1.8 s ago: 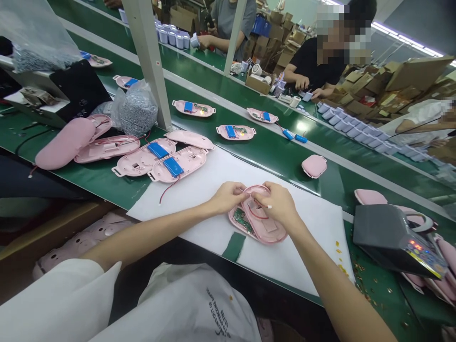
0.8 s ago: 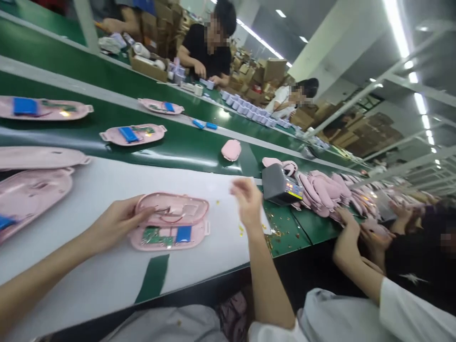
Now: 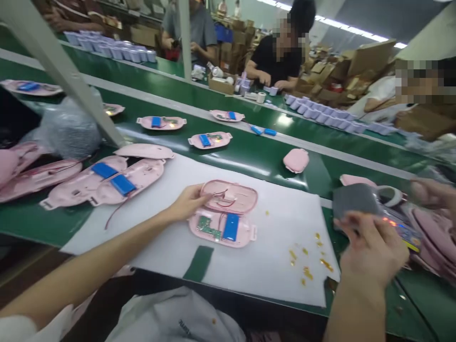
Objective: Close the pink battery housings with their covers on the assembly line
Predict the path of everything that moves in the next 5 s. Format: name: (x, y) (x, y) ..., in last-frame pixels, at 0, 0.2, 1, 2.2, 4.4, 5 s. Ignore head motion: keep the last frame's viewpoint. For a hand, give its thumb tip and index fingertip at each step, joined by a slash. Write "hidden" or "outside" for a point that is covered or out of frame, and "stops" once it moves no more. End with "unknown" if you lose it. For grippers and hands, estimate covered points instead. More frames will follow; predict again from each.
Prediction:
pink housing cover: (229, 197) (226, 196) (222, 196) (217, 200) (295, 166) (295, 166)
pink housing base with blue battery: (210, 141) (210, 141) (210, 141) (210, 141) (232, 216) (224, 225)
left hand: (215, 195)/(214, 196) (211, 196)/(214, 195) (206, 192)/(209, 198) (204, 198)/(206, 199) (224, 208)/(219, 203) (207, 206)/(213, 209)
right hand: (274, 187)/(270, 188) (220, 175)/(223, 179) (206, 189)/(211, 195) (205, 192)/(212, 199) unknown

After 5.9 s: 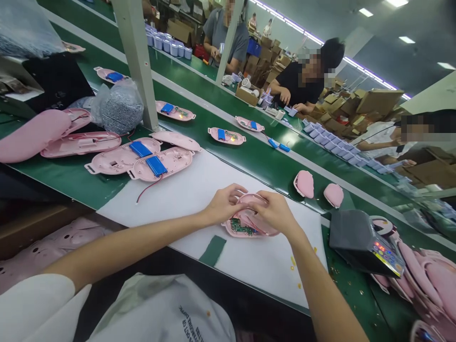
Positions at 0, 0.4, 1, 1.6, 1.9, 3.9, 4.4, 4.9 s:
pink housing cover: (256, 213) (266, 217) (270, 213) (246, 200) (243, 199) (305, 184) stops
pink housing base with blue battery: (227, 136) (227, 136) (227, 136) (227, 136) (227, 136) hidden (242, 207) (240, 214)
left hand: (253, 204)/(247, 196) (256, 208)/(245, 209) (257, 208)/(248, 207) (242, 198)/(244, 196) (243, 198)/(243, 197) unknown
right hand: (252, 203)/(254, 206) (310, 222)/(309, 217) (391, 269)/(383, 272) (247, 195)/(247, 200) (243, 195)/(249, 201) unknown

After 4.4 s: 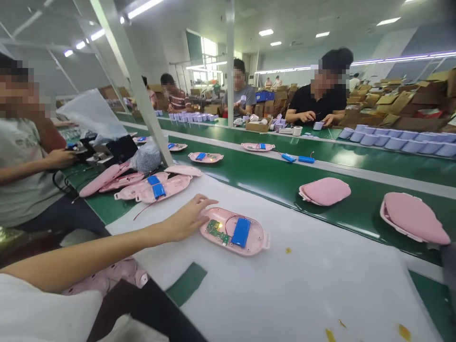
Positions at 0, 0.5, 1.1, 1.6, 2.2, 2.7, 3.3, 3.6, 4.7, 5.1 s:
pink housing base with blue battery: (234, 231) (215, 233) (209, 233) stops
pink housing cover: hidden (243, 242) (221, 204) (233, 213) (228, 205) (218, 213) (205, 207) (211, 209) (210, 209) (226, 218)
left hand: (212, 217)/(217, 211) (210, 206)/(218, 209) (194, 198)/(202, 203) (207, 204)/(211, 209) (204, 202)/(210, 208) (202, 203)/(205, 206) (199, 208)/(194, 199) (200, 210)/(204, 199) (204, 208)/(202, 210) (214, 212)/(210, 211)

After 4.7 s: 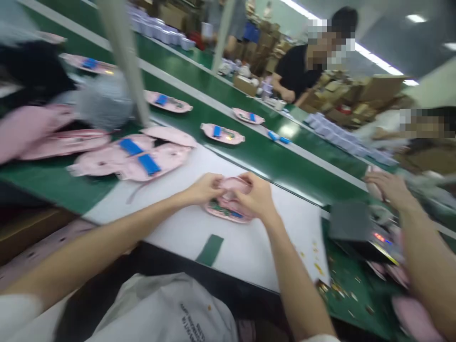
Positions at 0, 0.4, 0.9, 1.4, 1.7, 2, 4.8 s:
pink housing cover: (232, 193) (238, 197) (244, 197) (233, 187) (235, 188) (234, 188) (313, 184)
pink housing base with blue battery: (222, 134) (222, 134) (222, 134) (222, 134) (222, 134) (222, 134) (241, 221)
left hand: (228, 192)/(222, 193) (232, 193)/(224, 191) (237, 191)/(231, 186) (224, 186)/(226, 182) (223, 185)/(227, 182) (222, 186)/(227, 183) (244, 208)/(240, 206)

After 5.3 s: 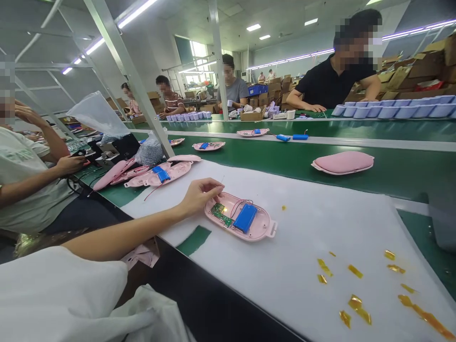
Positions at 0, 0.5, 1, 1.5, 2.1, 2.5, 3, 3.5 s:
pink housing base with blue battery: (239, 217) (233, 212) (223, 218) stops
pink housing cover: hidden outside (229, 197) (221, 200) (215, 185) (216, 181) (227, 183) (232, 184)
left hand: (224, 189)/(221, 190) (219, 185)/(220, 187) (202, 183)/(206, 186) (208, 191)/(208, 181) (204, 188)/(209, 184) (209, 176)/(213, 182) (218, 177)/(217, 182) (216, 178)/(219, 183)

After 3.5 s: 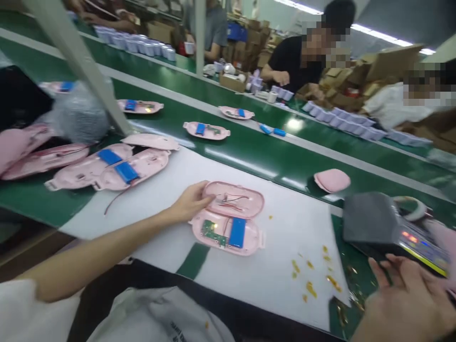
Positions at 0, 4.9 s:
pink housing cover: (232, 199) (303, 171)
pink housing base with blue battery: (207, 130) (225, 233)
left hand: (216, 193)/(213, 193) (214, 208)/(213, 208)
right hand: (404, 255)/(399, 263) (301, 279)/(290, 266)

